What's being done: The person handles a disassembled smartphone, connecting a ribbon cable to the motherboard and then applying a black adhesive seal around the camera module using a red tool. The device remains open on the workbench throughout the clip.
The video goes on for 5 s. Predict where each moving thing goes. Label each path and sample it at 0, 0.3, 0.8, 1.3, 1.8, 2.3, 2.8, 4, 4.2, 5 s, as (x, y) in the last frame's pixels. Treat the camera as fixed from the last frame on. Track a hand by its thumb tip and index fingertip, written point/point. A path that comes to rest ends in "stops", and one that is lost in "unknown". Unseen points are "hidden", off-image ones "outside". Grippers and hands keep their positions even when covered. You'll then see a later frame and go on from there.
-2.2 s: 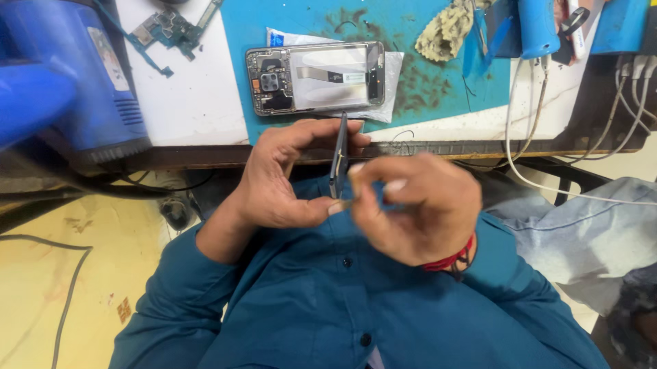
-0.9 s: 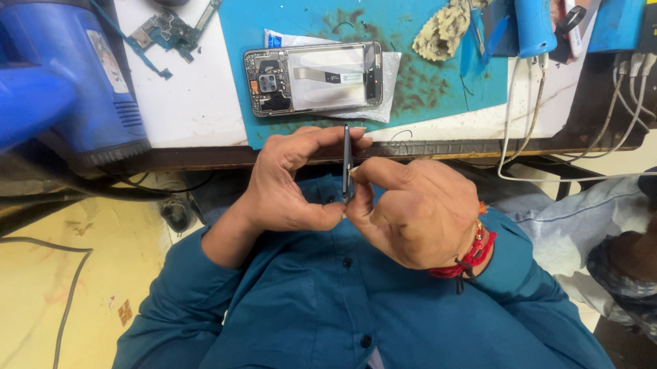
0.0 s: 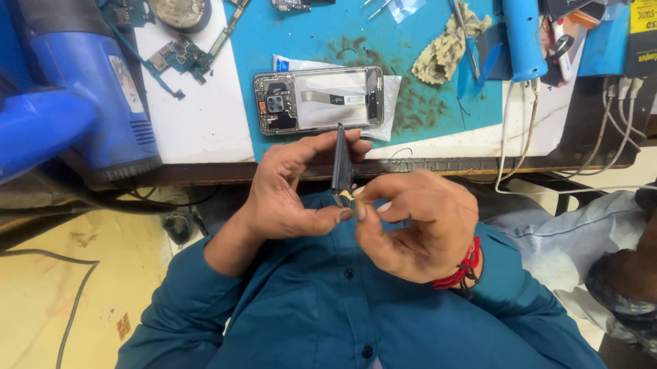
black phone battery: (342, 166) (346, 169) (350, 176) (347, 205) (341, 200) (342, 192) (351, 159) (362, 149) (354, 153) (342, 167)
small yellow adhesive scrap: (349, 195) (350, 200) (351, 200) (351, 189) (350, 178) (353, 178) (364, 152) (369, 128) (365, 130) (147, 86)
left hand: (346, 216)/(353, 132) (347, 220)/(356, 135) (344, 226)/(365, 144) (328, 230)/(372, 198) (316, 212)/(370, 198) (325, 209)/(364, 188) (338, 173)/(359, 136) (359, 147)/(367, 130) (355, 147)/(358, 131) (143, 105)/(157, 95)
right hand: (361, 205)/(394, 204) (379, 193)/(402, 181) (371, 195)/(382, 165) (383, 175)/(383, 148) (373, 179)/(368, 160) (369, 185)/(373, 167) (384, 157)/(375, 151) (385, 141)/(381, 130) (384, 144)/(379, 136) (375, 154)/(371, 150)

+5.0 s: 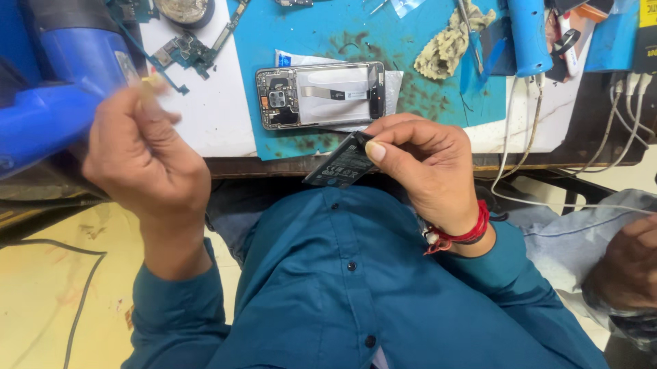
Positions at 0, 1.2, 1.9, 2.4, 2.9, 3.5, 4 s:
black phone battery: (344, 162) (337, 163) (322, 156) (333, 139) (337, 115) (342, 91) (343, 97)
small yellow adhesive scrap: (152, 81) (211, 103) stops
left hand: (148, 100)/(162, 90) (339, 169)/(338, 152) (314, 162)/(312, 152) (313, 168)/(307, 135) (405, 179)/(375, 96) (332, 150)/(300, 139) (327, 135)/(285, 107)
right hand: (377, 150)/(373, 145) (355, 180)/(361, 161) (339, 185)/(366, 147) (378, 135)/(374, 93) unknown

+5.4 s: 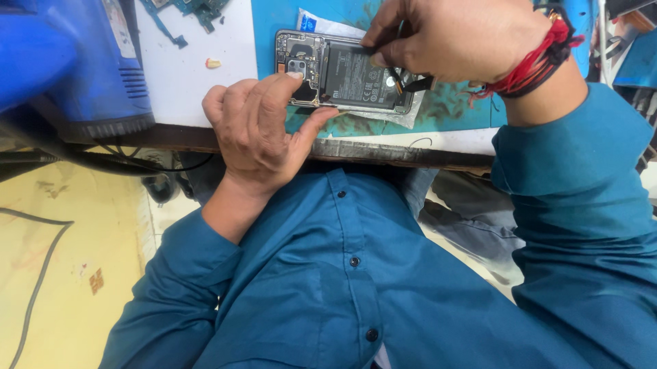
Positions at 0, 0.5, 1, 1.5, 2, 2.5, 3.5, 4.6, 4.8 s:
open smartphone: (345, 72) (345, 72) (345, 72) (347, 75) (331, 70) (368, 132) (371, 128) (367, 138) (368, 137)
black phone battery: (361, 76) (362, 77) (364, 75) (356, 77) (345, 92) (365, 158) (362, 156) (362, 167) (363, 166)
left hand: (329, 116)/(293, 78) (329, 116)/(296, 79) (327, 127)/(295, 99) (337, 137)/(345, 121) (339, 91)/(345, 66) (337, 132)/(366, 109) (362, 163)/(352, 103) (361, 173)/(355, 111) (361, 175)/(354, 111)
right hand: (378, 58)/(370, 37) (378, 60)/(377, 40) (433, 34)/outside (381, 124)/(406, 37) (368, 159)/(416, 95) (383, 139)/(400, 85) (370, 136)/(402, 123) (371, 131)/(407, 81) (371, 131)/(405, 83)

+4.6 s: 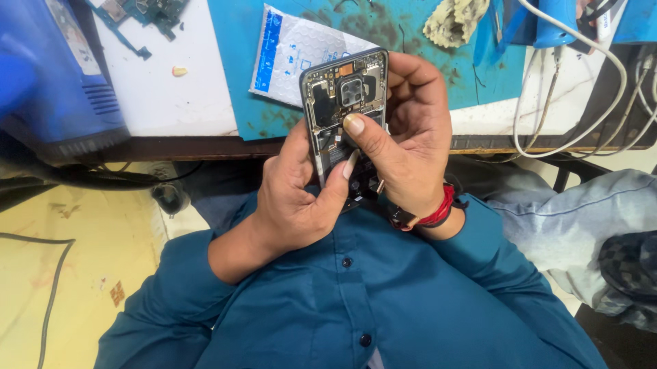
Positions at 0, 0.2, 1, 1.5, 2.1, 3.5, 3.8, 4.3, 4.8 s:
open smartphone: (347, 130) (348, 129) (356, 132) (336, 120) (344, 126) (347, 130) stops
black phone battery: (347, 160) (348, 159) (352, 159) (341, 141) (345, 148) stops
left hand: (348, 166)/(333, 103) (348, 169)/(333, 103) (353, 169)/(338, 107) (330, 161)/(330, 92) (363, 162)/(336, 103) (367, 211)/(339, 112) (371, 174)/(348, 110) (367, 162)/(341, 106) (367, 165)/(339, 105)
right hand: (351, 122)/(384, 67) (351, 122)/(383, 68) (361, 118)/(381, 71) (432, 122)/(376, 70) (365, 105)/(359, 71) (366, 102)/(362, 78) (441, 92)/(381, 78) (378, 108)/(369, 82) (372, 107)/(369, 92)

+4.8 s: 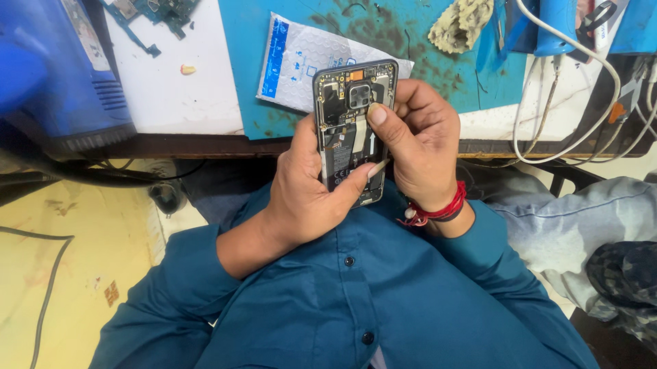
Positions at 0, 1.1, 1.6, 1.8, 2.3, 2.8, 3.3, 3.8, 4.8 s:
open smartphone: (353, 133) (352, 133) (351, 130) (354, 131) (348, 96) (364, 173) (369, 176) (363, 173) (360, 171)
black phone battery: (351, 154) (348, 162) (347, 161) (350, 165) (363, 126) (392, 188) (394, 186) (386, 180) (385, 180)
left hand: (369, 167)/(343, 107) (334, 143)/(341, 102) (336, 143)/(340, 100) (341, 148)/(338, 102) (328, 162)/(334, 92) (340, 165)/(331, 143) (343, 178)/(337, 164) (340, 175)/(327, 161) (338, 179)/(344, 137)
right hand: (375, 110)/(373, 95) (355, 113)/(371, 70) (350, 111)/(374, 65) (351, 110)/(376, 67) (350, 171)/(375, 73) (408, 219)/(383, 140) (382, 242)/(362, 142) (368, 210)/(363, 136) (381, 206)/(392, 151)

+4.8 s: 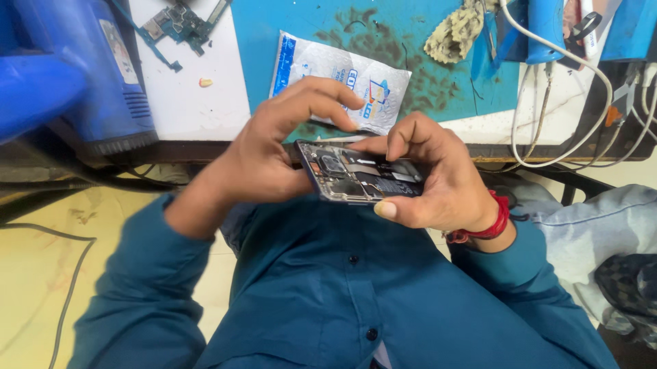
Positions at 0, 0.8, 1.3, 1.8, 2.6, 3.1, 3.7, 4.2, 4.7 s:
open smartphone: (361, 172) (349, 164) (346, 131) (347, 88) (369, 80) stops
black phone battery: (383, 175) hidden hidden (349, 92) (382, 79) (374, 83) stops
black motherboard cover with flap: hidden hidden hidden hidden hidden hidden (348, 3) (343, 20) (347, 29)
white and blue bubble pouch: (340, 83) (340, 83) (340, 83) (340, 83) (358, 77) stops
left hand: (343, 183)/(347, 142) (354, 157)/(362, 131) (266, 91)/(320, 69) (241, 104)/(224, 81) (260, 22)/(237, 16) unknown
right hand: (383, 208)/(393, 156) (387, 157)/(332, 133) (409, 112)/(334, 118) (342, 129)/(349, 77) (379, 121)/(383, 106) (370, 128)/(377, 122) (366, 24)/outside (358, 6)/(363, 17) (368, 13)/(379, 20)

